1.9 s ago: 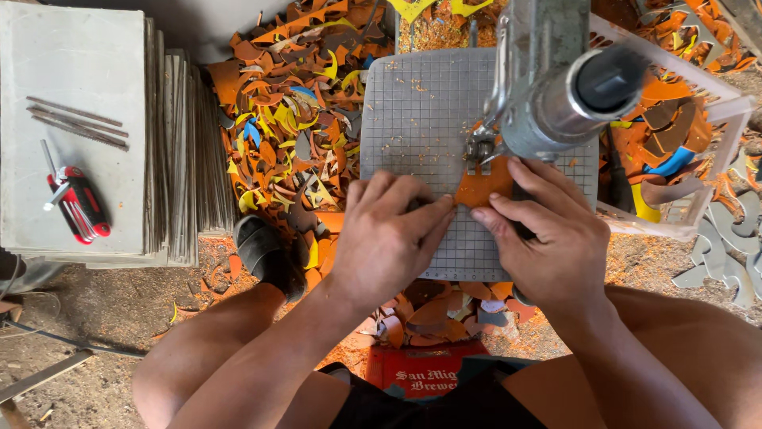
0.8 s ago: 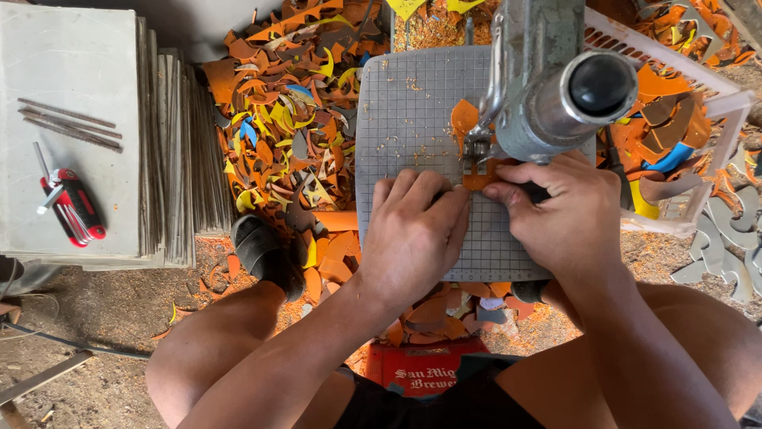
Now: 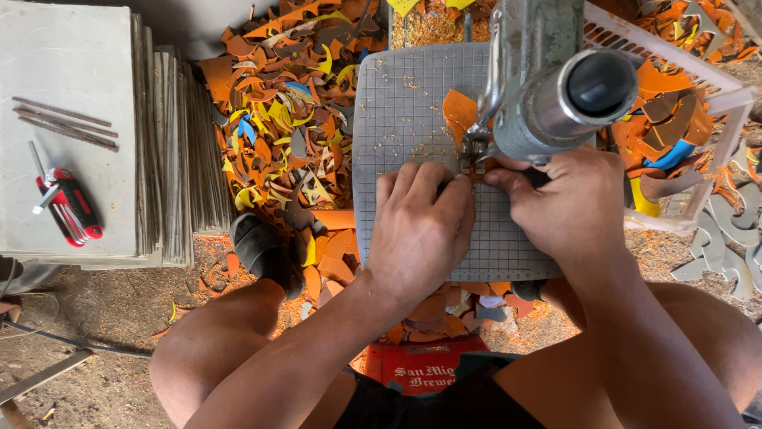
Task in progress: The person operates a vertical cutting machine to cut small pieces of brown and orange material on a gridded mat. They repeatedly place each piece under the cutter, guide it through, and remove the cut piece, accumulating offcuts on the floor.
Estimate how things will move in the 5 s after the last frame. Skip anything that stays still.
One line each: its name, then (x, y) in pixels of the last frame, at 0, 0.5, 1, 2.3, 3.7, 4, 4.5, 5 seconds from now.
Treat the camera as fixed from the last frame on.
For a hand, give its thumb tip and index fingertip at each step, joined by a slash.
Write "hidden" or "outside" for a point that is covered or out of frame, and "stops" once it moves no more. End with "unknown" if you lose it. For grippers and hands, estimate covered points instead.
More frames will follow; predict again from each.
orange curved piece: (476, 136) (476, 125) (475, 119) (518, 169) (487, 178) (486, 175) hidden hidden
thin orange offcut strip: hidden hidden hidden (463, 109) (428, 113) (426, 112) hidden hidden
left hand: (465, 199)/(464, 194) (471, 198)/(449, 125) (468, 187)/(448, 123) (448, 139)/(463, 103) (399, 136)/(412, 94) (399, 135)/(411, 94) (317, 95)/(277, 36) (357, 193)/(347, 163)
right hand: (504, 175)/(503, 162) (493, 173)/(503, 155) (497, 164)/(505, 145) (537, 185)/(546, 157) (481, 209)/(494, 180) (478, 197)/(490, 172) (662, 144)/(680, 136) (439, 245)/(443, 249)

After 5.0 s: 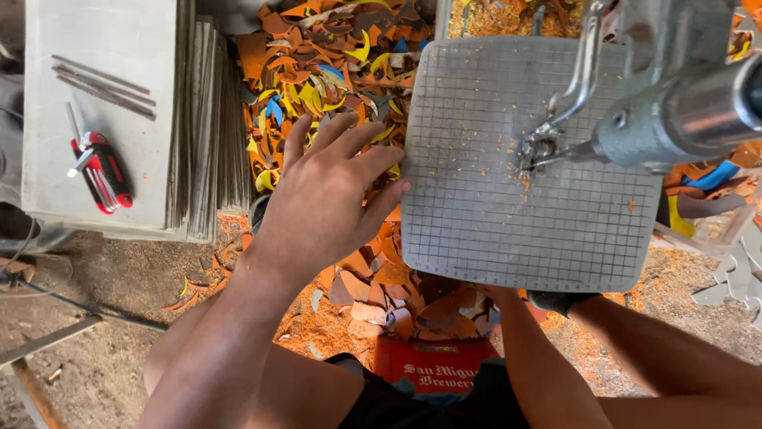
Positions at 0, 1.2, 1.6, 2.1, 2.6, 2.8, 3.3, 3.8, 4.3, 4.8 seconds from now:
reddish-brown curved piece: hidden (523, 209) (524, 208) (523, 203) (524, 198) (526, 195) (528, 190) (533, 182) stops
left hand: (402, 186)/(394, 153) (490, 255)/(493, 220) (491, 252)/(497, 214) (491, 248)/(499, 209) (496, 239)/(505, 202) (506, 237)/(507, 200) (515, 229)/(513, 195) (529, 222)/(519, 190) (534, 211)/(514, 208) (510, 258)/(509, 161)
right hand: (464, 246)/(467, 250) (545, 241)/(541, 202) (544, 234)/(541, 200) (545, 227)/(541, 197) (551, 214)/(543, 187) (547, 213)/(542, 192) (555, 198)/(547, 173) (559, 184)/(555, 169) (561, 168)/(559, 154) (512, 226)/(543, 196)

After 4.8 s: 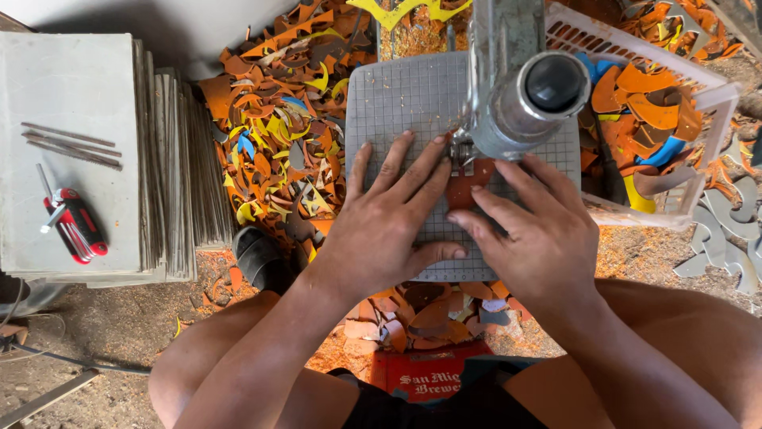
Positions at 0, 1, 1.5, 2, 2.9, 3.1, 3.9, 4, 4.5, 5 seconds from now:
reddish-brown curved piece: (469, 182) (467, 167) (465, 148) (455, 126) hidden hidden hidden hidden hidden hidden
left hand: (461, 255)/(444, 166) (471, 235)/(440, 145) (470, 224)/(436, 141) (467, 217)/(430, 140) (378, 147)/(366, 100) (332, 127)/(280, 67) (331, 167)/(313, 144) (362, 183)/(345, 157) (451, 271)/(441, 223) (448, 257)/(435, 217)
right hand: (460, 224)/(482, 193) (469, 204)/(482, 179) (473, 194)/(502, 180) (486, 175)/(484, 160) (609, 121)/(624, 96) (618, 168)/(629, 175) (647, 155)/(676, 135) (577, 198)/(596, 172) (489, 250)/(498, 206) (460, 240)/(476, 197)

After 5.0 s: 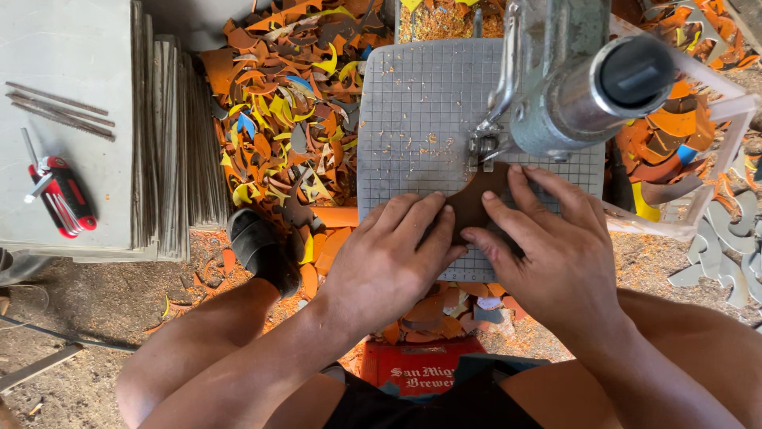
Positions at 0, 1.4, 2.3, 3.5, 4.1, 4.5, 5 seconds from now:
dark brown curved piece: (475, 203) (483, 189) (493, 183) (488, 166) (483, 142) (478, 120) (476, 112)
left hand: (458, 255)/(448, 213) (481, 236)/(462, 199) (501, 220)/(474, 192) (477, 245)/(462, 138) (488, 225)/(458, 127) (490, 216)/(455, 122) (488, 205)/(452, 119)
right hand: (470, 237)/(490, 194) (491, 213)/(505, 179) (512, 184)/(502, 154) (490, 200)/(508, 173) (495, 185)/(512, 158) (492, 175)/(512, 131) (502, 161)/(517, 124)

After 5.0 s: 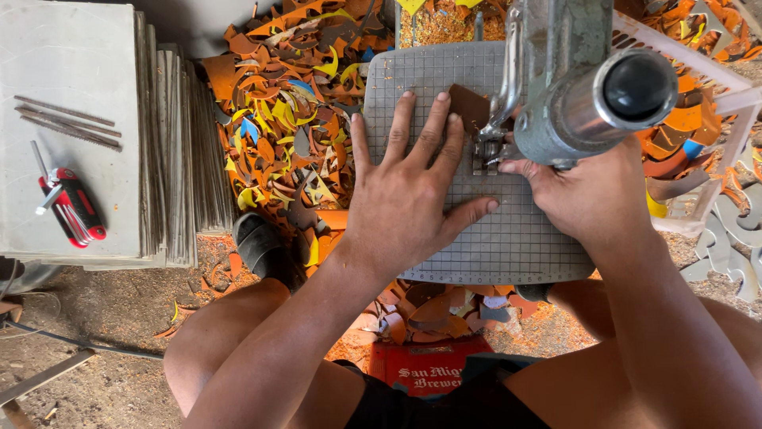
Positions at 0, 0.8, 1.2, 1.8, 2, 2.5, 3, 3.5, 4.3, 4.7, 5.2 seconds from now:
dark brown curved piece: (479, 116) (606, 137) (682, 149) stops
orange curved piece: hidden hidden hidden hidden (481, 317) (482, 215) (478, 201) (476, 198) (478, 196) (483, 191) (489, 185)
left hand: (492, 207)/(454, 121) (445, 140)/(456, 120) (295, 87)/(277, 68) (328, 145)/(314, 124) (401, 199)/(396, 172) (464, 282)/(456, 235) (447, 251)/(446, 214) (450, 246)/(445, 211) (470, 241)/(457, 204) (485, 232)/(465, 203) (501, 225)/(476, 194)
right hand: (506, 162)/(520, 126) (578, 120)/(607, 82) (523, 245)/(550, 232) (471, 322)/(475, 311) (496, 327)/(481, 302) (500, 218)/(505, 193) (484, 219)/(498, 194) (483, 210)/(494, 188) (492, 194)/(499, 174) (498, 184)/(504, 172) (515, 177)/(505, 158)

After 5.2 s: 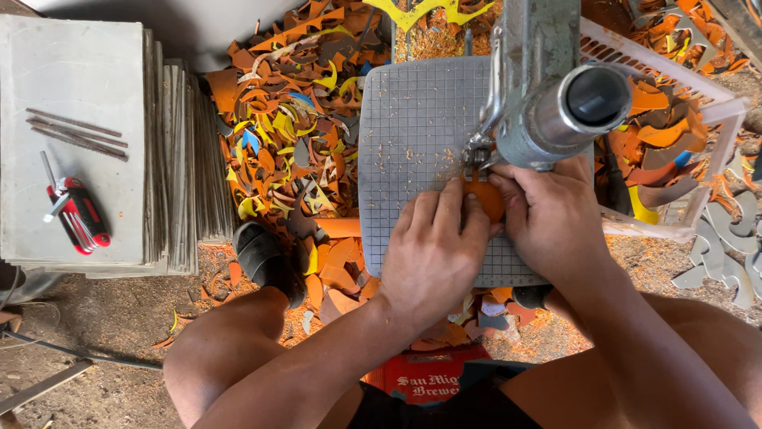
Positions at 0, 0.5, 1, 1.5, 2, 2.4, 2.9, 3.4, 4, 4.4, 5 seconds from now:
orange curved piece: (483, 193) (478, 190) (482, 182) (482, 170) (480, 149) (475, 133) (470, 126) (486, 102) (650, 147) stops
left hand: (492, 230)/(468, 200) (452, 248)/(444, 160) (474, 243)/(460, 151) (477, 237)/(457, 144) (482, 222)/(452, 142) (481, 212)/(447, 138) (481, 205)/(441, 132) (427, 157)/(466, 119) (300, 105)/(278, 85) (321, 139)/(310, 118) (353, 158)/(342, 144)
right hand: (505, 184)/(495, 166) (472, 231)/(493, 195) (480, 220)/(497, 185) (484, 206)/(501, 172) (495, 194)/(507, 168) (498, 177)/(510, 153) (500, 172)/(518, 133) (533, 137)/(534, 103) (518, 247)/(525, 225) (413, 307)/(415, 278) (449, 300)/(448, 296)

